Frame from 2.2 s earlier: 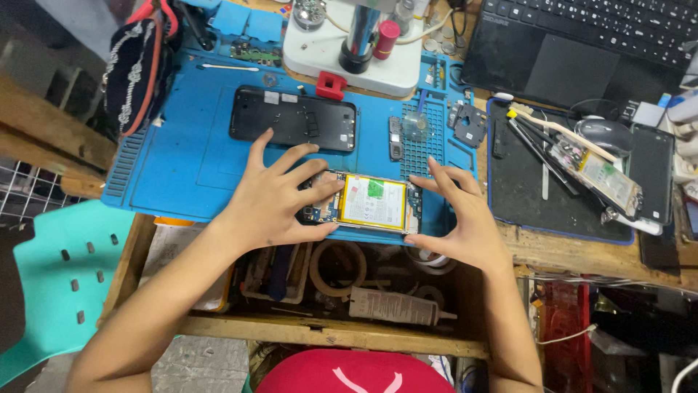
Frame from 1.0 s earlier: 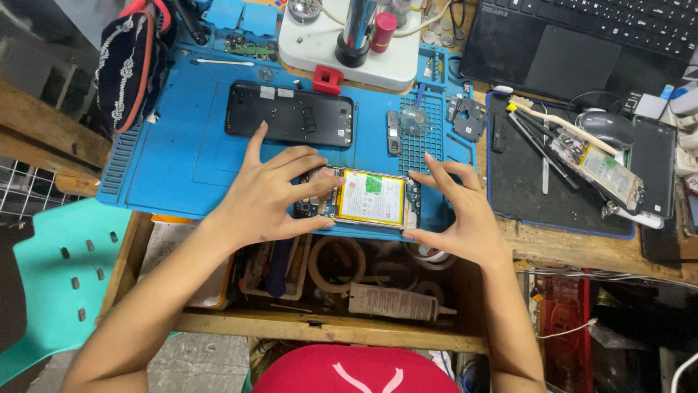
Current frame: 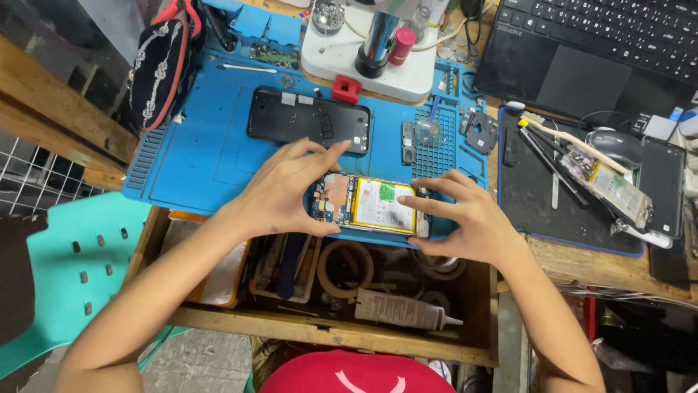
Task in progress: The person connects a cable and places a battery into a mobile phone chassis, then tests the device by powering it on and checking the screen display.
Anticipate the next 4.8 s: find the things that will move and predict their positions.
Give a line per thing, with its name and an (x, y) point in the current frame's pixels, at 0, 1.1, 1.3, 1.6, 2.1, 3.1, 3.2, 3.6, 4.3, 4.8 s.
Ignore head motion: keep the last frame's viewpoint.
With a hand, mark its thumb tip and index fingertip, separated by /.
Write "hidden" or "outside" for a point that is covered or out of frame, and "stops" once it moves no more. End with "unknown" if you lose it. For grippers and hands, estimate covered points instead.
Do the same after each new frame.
black Realme smartphone with exposed battery: (370, 205) (391, 190) (394, 192) (388, 200) (367, 211) (372, 233) (372, 234) (373, 235) (371, 238) (370, 240)
left hand: (332, 231)/(344, 140) (356, 223)/(365, 177) (355, 190)/(380, 173) (368, 205)/(370, 177) (356, 209)/(364, 179) (361, 218)/(376, 189) (362, 218)/(377, 191) (363, 222)/(378, 191) (363, 225)/(378, 194) (362, 227)/(377, 196)
right hand: (415, 240)/(401, 200) (418, 215)/(408, 178) (425, 210)/(416, 176) (421, 227)/(410, 202) (400, 259)/(393, 233) (407, 236)/(387, 156) (408, 237)/(389, 158) (407, 240)/(393, 161) (405, 245)/(396, 166) (403, 248)/(396, 170)

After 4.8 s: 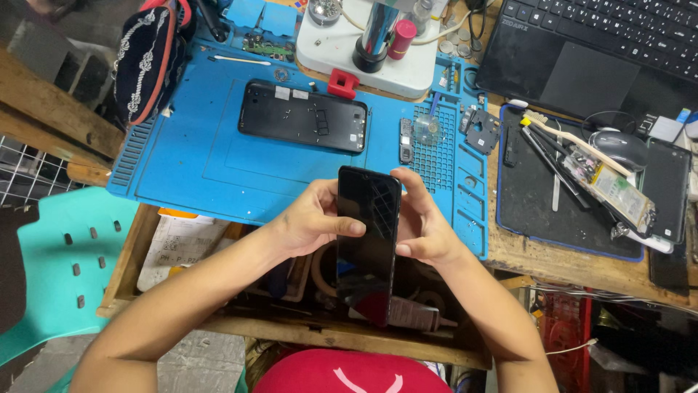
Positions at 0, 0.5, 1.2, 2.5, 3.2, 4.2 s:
black Realme smartphone with exposed battery: (366, 242) (366, 243) (369, 246) (368, 248) (369, 245) (405, 175)
left hand: (358, 230)/(375, 198) (359, 231)/(376, 198) (362, 234)/(379, 201) (364, 231)/(381, 198) (367, 228)/(381, 200) (396, 177)/(407, 144)
right hand: (400, 252)/(394, 171) (400, 254)/(395, 172) (402, 255)/(394, 175) (402, 255)/(395, 175) (403, 254)/(396, 174) (417, 195)/(424, 158)

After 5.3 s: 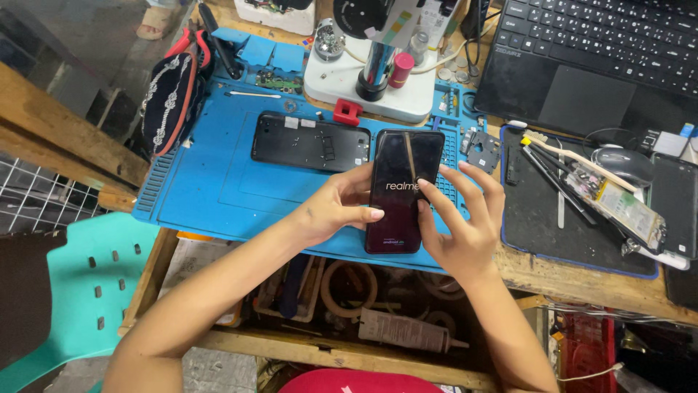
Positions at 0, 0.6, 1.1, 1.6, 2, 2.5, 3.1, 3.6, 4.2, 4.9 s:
left hand: (379, 217)/(395, 166) (377, 217)/(394, 170) (377, 215)/(394, 165) (377, 213)/(392, 164) (377, 213)/(393, 168) (376, 215)/(392, 168) (378, 219)/(396, 173) (376, 220)/(395, 173) (378, 221)/(395, 189) (376, 220)/(395, 176)
right hand: (424, 200)/(422, 182) (424, 199)/(429, 173) (425, 198)/(426, 174) (418, 204)/(410, 188) (417, 204)/(410, 190) (416, 202)/(434, 156) (426, 180)/(447, 139) (426, 179)/(444, 143) (425, 189)/(442, 141) (393, 246)/(413, 164)

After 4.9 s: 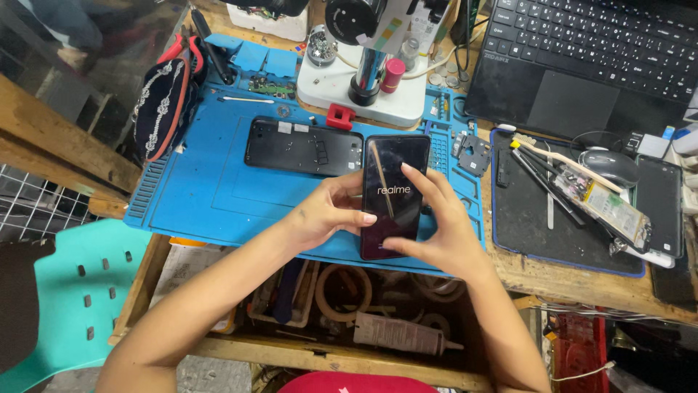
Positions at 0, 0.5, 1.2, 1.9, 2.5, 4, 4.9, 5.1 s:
right hand: (387, 248)/(406, 167) (394, 232)/(399, 172) (389, 242)/(402, 170) (410, 210)/(400, 168) (414, 211)/(399, 172) (390, 247)/(402, 174) (396, 226)/(398, 171) (387, 252)/(401, 172)

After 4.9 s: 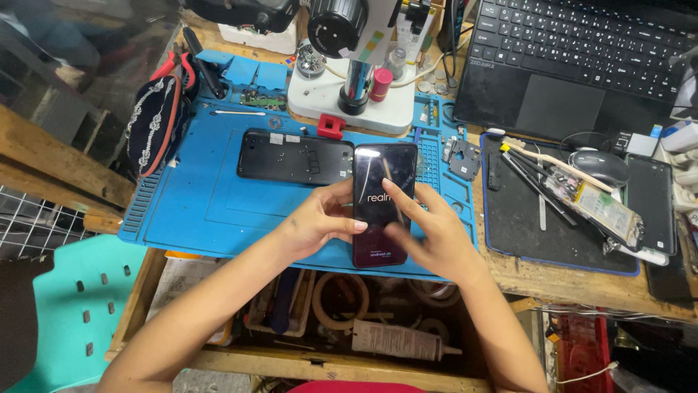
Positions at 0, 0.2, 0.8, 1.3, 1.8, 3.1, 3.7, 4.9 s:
black Realme smartphone with exposed battery: (383, 205) (383, 205) (383, 205) (383, 205) (382, 206) (385, 208) (383, 229) (379, 227)
left hand: (363, 227)/(378, 189) (362, 228)/(377, 189) (362, 228)/(378, 190) (362, 228)/(378, 191) (362, 230)/(379, 187) (354, 214)/(360, 191) (353, 233)/(355, 214) (356, 208)/(358, 202)
right hand: (386, 233)/(385, 179) (379, 260)/(388, 180) (378, 266)/(385, 182) (379, 248)/(400, 169) (413, 212)/(399, 170) (418, 223)/(410, 191) (413, 238)/(396, 222) (409, 234)/(394, 216)

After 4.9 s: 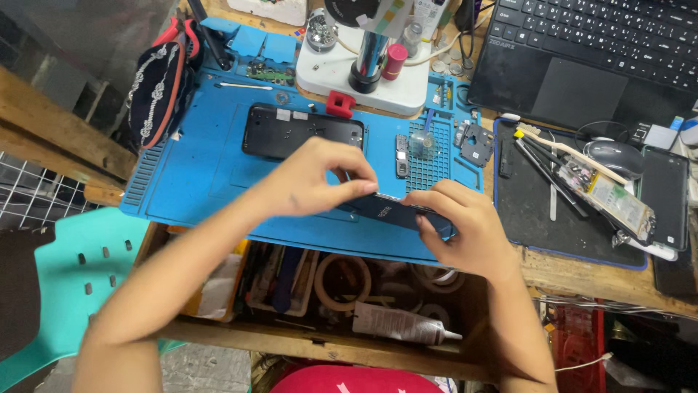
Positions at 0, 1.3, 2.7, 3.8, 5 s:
black Realme smartphone with exposed battery: (393, 211) (402, 211) (374, 225) (352, 234) (364, 276)
left hand: (370, 190)/(372, 184) (365, 210)/(377, 190) (352, 233)/(395, 208) (327, 225)/(382, 225) (341, 251)/(396, 275)
right hand: (422, 219)/(409, 200) (427, 215)/(414, 200) (408, 243)/(409, 222) (442, 228)/(444, 222) (414, 241)/(407, 243)

